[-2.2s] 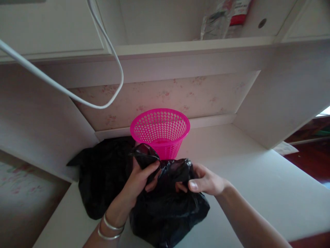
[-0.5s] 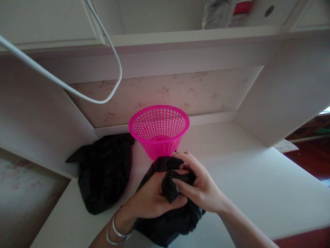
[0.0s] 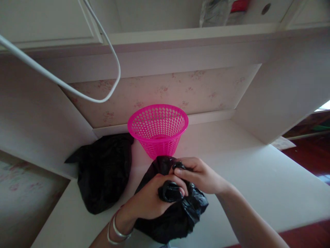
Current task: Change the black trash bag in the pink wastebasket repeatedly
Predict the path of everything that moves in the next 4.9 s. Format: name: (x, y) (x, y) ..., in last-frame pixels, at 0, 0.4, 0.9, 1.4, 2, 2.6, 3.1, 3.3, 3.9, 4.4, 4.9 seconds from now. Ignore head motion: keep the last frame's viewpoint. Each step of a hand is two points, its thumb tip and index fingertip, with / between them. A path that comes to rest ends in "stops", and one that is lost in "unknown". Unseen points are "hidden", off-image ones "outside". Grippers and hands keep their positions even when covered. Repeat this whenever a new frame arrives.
filled black trash bag: (173, 208) (171, 205) (165, 203) (166, 202) (169, 202) (167, 198) (176, 195) (177, 191) (177, 190) (168, 198) (166, 204)
left hand: (183, 195)/(185, 200) (179, 185)/(174, 184) (166, 174)/(170, 171) (170, 191)/(177, 164) (158, 189)/(171, 186) (165, 196)/(172, 196) (169, 188)/(173, 184) (172, 196)/(177, 195) (168, 208)/(172, 211) (179, 164)/(177, 166) (182, 163)/(182, 170)
right hand: (175, 169)/(172, 175) (183, 157)/(178, 159) (173, 206)/(177, 205) (178, 182)/(172, 179) (182, 181)/(170, 174) (176, 189)/(165, 161) (179, 158)/(179, 168) (181, 151)/(180, 159) (190, 139)/(190, 146) (185, 177)/(185, 161) (168, 198)/(167, 191)

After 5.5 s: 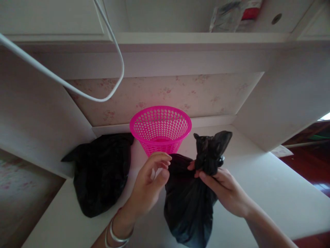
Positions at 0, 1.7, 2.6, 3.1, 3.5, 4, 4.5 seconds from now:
filled black trash bag: (192, 196) (228, 148) stops
empty black trash bag: (101, 173) (97, 176) (113, 199) (115, 203) (119, 210) (159, 193) (179, 196)
left hand: (168, 172)/(171, 161) (116, 191)/(116, 189) unknown
right hand: (199, 174)/(193, 177) (235, 145)/(249, 143) (148, 203)/(140, 187) (175, 194)/(169, 173) (148, 211)/(140, 196) (201, 173)/(197, 177) (238, 151)/(245, 146)

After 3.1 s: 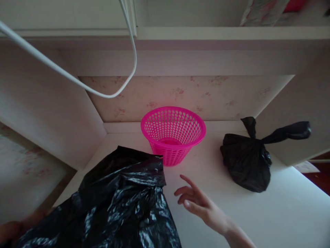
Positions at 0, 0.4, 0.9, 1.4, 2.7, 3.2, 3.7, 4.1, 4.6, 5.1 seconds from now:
empty black trash bag: (128, 205) (135, 213) (171, 199) (194, 205) (200, 77) (177, 115) (179, 113) (169, 122) (171, 125) (170, 130)
right hand: (185, 203)/(178, 178) (160, 220)/(150, 202) (220, 186)/(213, 188) (267, 165)/(274, 160) (211, 83)/(213, 68) (187, 117)/(185, 106) (236, 106)/(198, 101) (197, 119)/(195, 114) (218, 112)/(214, 119) (204, 131)/(212, 133)

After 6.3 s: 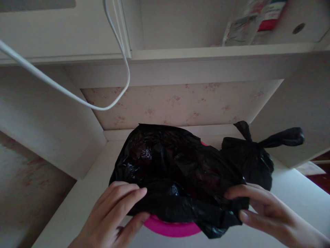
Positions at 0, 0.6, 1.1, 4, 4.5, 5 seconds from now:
empty black trash bag: (173, 178) (173, 187) (169, 179) (173, 183) (174, 188) (170, 176)
pink plastic wastebasket: (172, 207) (173, 195) (170, 186) (173, 188) (174, 191) (170, 179)
right hand: (235, 209)/(225, 197) (253, 213)/(244, 215) (210, 196)/(213, 201) (187, 146)/(184, 142) (185, 136)/(178, 126) (186, 163)/(195, 169)

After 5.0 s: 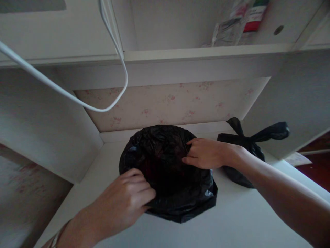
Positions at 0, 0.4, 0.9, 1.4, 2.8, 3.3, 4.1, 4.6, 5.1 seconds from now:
empty black trash bag: (168, 172) (161, 160) (165, 177) (163, 163) (171, 173) (167, 175) (165, 169) (169, 189) (168, 179)
pink plastic wastebasket: (168, 176) (161, 166) (166, 181) (163, 168) (172, 176) (168, 178) (165, 173) (169, 192) (168, 181)
left hand: (145, 193)/(148, 204) (177, 218)/(171, 185) (140, 185)/(140, 180) (180, 216)/(176, 194) (148, 202)/(158, 189) (157, 210)/(154, 208) (186, 241)/(176, 206) (125, 169)/(134, 171) (175, 235)/(169, 228)
right hand: (182, 159)/(191, 165) (175, 208)/(173, 196) (201, 230)/(169, 184) (186, 224)/(184, 202) unknown

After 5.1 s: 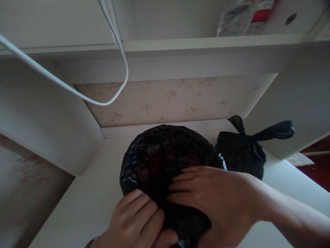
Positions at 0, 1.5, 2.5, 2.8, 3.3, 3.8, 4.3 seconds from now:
empty black trash bag: (166, 174) (168, 177) (162, 175) (157, 168) (162, 173) (157, 166) (158, 165)
pink plastic wastebasket: (166, 176) (169, 178) (162, 177) (158, 171) (163, 175) (158, 169) (159, 167)
left hand: (171, 228)/(165, 221) (170, 225)/(165, 208) (120, 184)/(131, 178) (171, 220)/(165, 215) (139, 202)/(139, 217) (144, 192)/(150, 184) (141, 191)/(140, 208)
right hand: outside/(173, 211) (207, 206)/(204, 209) (188, 200)/(191, 198) (176, 216)/(183, 207) (184, 233)/(182, 210) (185, 198)/(177, 183) (181, 191)/(189, 190)

